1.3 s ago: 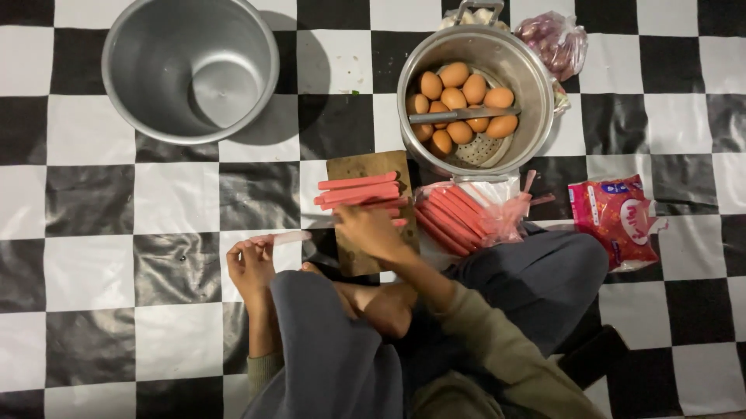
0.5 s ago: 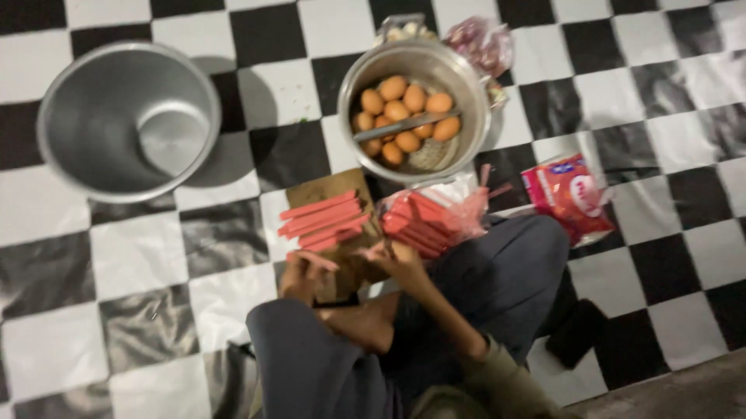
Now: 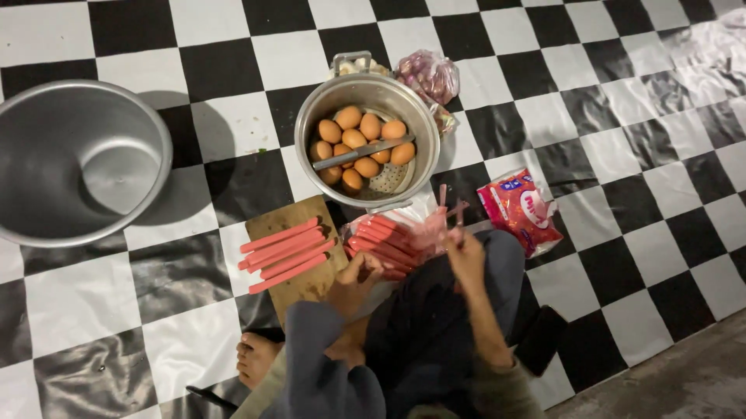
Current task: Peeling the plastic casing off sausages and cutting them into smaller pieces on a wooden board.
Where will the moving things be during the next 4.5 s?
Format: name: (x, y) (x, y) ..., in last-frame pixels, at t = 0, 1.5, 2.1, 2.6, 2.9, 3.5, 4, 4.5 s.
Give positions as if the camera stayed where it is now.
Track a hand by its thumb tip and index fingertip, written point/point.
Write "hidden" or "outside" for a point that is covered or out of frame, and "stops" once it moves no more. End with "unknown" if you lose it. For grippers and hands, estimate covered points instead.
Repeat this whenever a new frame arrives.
small knife with red handle: (459, 223) (456, 231) (406, 275) (404, 275) (402, 273) (404, 267) stops
pink sausage: hidden (391, 249) (381, 259) (377, 261) (381, 263) stops
left hand: (385, 270)/(378, 268) (400, 259)/(406, 240) (383, 267)/(386, 252) (383, 267)/(387, 256) (386, 270)/(390, 262) (393, 270)/(393, 256) (390, 266)/(395, 257) (389, 265)/(396, 256)
right hand: (442, 236)/(449, 244) (459, 256)/(452, 231) (427, 297)/(411, 265) (423, 297)/(409, 266) (425, 295)/(410, 265) (424, 289)/(412, 260) (419, 282)/(403, 260) (416, 283)/(403, 255)

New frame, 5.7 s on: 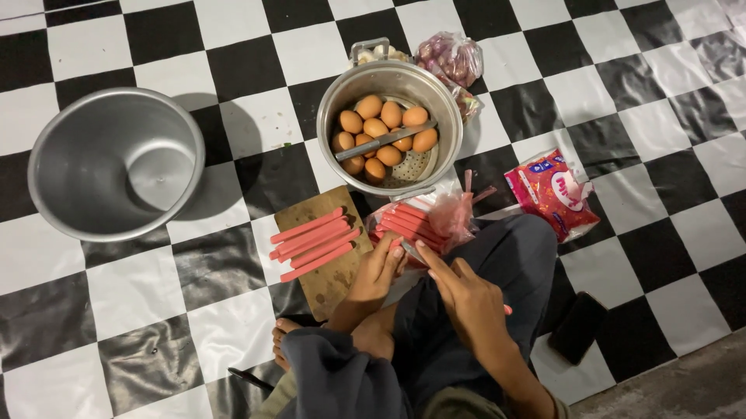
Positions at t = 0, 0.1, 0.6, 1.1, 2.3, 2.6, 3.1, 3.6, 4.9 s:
small knife with red handle: (415, 253) (416, 252) (415, 249) (459, 261) (436, 260) (445, 258) (543, 238) hidden (412, 261)
pink sausage: (395, 246) (396, 245) (406, 257) (414, 265) (411, 256) (396, 246) (376, 236) (354, 243) (391, 256)
clear pinkish plastic casing strip: hidden hidden hidden hidden hidden (426, 258) (480, 238) (507, 205) hidden
left hand: (400, 251)/(409, 247) (402, 252)/(407, 248) (407, 262)/(401, 249) (421, 274)/(418, 269) (409, 254)/(409, 255) (373, 234)/(376, 240) (322, 224)/(330, 234) (341, 239)/(346, 243) (388, 255)/(394, 259)
right hand: (434, 274)/(421, 245) (435, 273)/(422, 245) (436, 271)/(421, 242) (427, 268)/(443, 273) (420, 262)/(423, 263) (430, 262)/(434, 261) (527, 246)/(538, 247) (514, 229)/(512, 208) (413, 271)/(413, 256)

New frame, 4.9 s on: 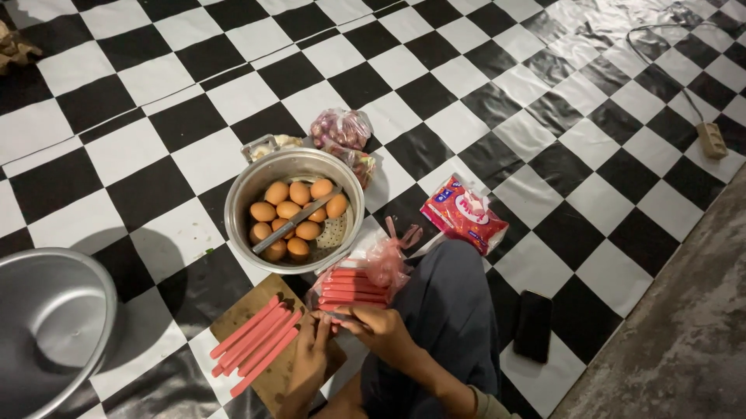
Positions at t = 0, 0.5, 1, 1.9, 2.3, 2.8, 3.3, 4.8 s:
small knife with red handle: (343, 317) (349, 327) (358, 305) (401, 270) (403, 274) (378, 301) (390, 286) (341, 360)
wooden cutting board: (277, 343) (277, 343) (277, 343) (277, 343) (277, 343) (277, 343) (277, 343) (242, 329)
pink sausage: (326, 319) (326, 322) (326, 317) (338, 309) (327, 306) (311, 301) (226, 326) (210, 312)
pink sausage: (265, 363) (265, 363) (265, 363) (265, 363) (265, 363) (265, 363) (265, 363) (231, 345)
pile of peeled pink sausages: (252, 339) (252, 339) (252, 339) (252, 339) (252, 339) (252, 339) (252, 339) (221, 330)
clear pinkish plastic casing: (330, 319) (334, 324) (344, 313) (369, 284) (376, 273) (361, 292) (375, 276) hidden
left hand: (326, 319)/(334, 320) (331, 323)/(336, 321) (335, 318)/(337, 319) (335, 310)/(332, 306) (356, 305)/(348, 291) (320, 320)/(311, 309) (249, 353)/(240, 341) (252, 376)/(240, 374)
right hand: (346, 326)/(342, 311) (346, 331)/(342, 319) (359, 312)/(354, 296) (386, 278)/(390, 258) (385, 278)/(383, 259) (362, 308)/(361, 283) (376, 292)/(379, 277) (315, 335)/(328, 350)

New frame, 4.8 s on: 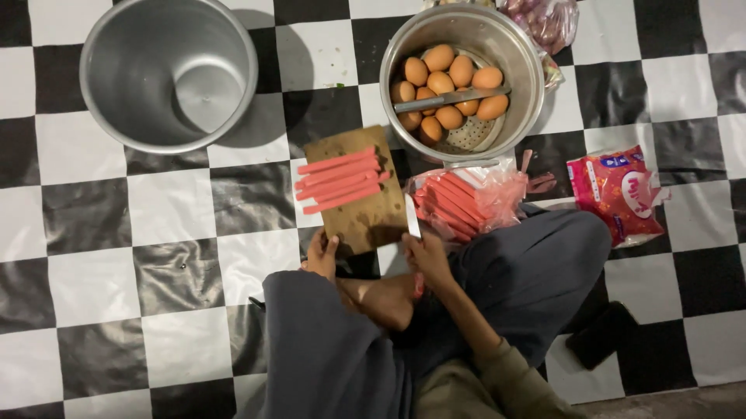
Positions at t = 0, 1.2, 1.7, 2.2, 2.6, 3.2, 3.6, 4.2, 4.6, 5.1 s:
small knife with red handle: (416, 268) (408, 233) (399, 220) (393, 223) (391, 222) stops
pink sausage: (343, 199) (360, 211) (370, 217) stops
left hand: (338, 232)/(327, 224) (375, 212)/(371, 203) (357, 233)/(345, 223) (352, 234)/(341, 232) (351, 234)/(339, 233) (343, 240)/(334, 228) (338, 243)/(324, 230) (339, 243)/(324, 230) (339, 243)/(325, 231) (361, 217)/(350, 205)
right hand: (406, 234)/(410, 252) (413, 247)/(412, 235) (403, 253)/(397, 224) (400, 258)/(390, 228) (401, 257)/(390, 231) (400, 258)/(388, 231) (399, 256)/(385, 231) (399, 252)/(387, 230) (399, 254)/(390, 228) (404, 257)/(389, 228)

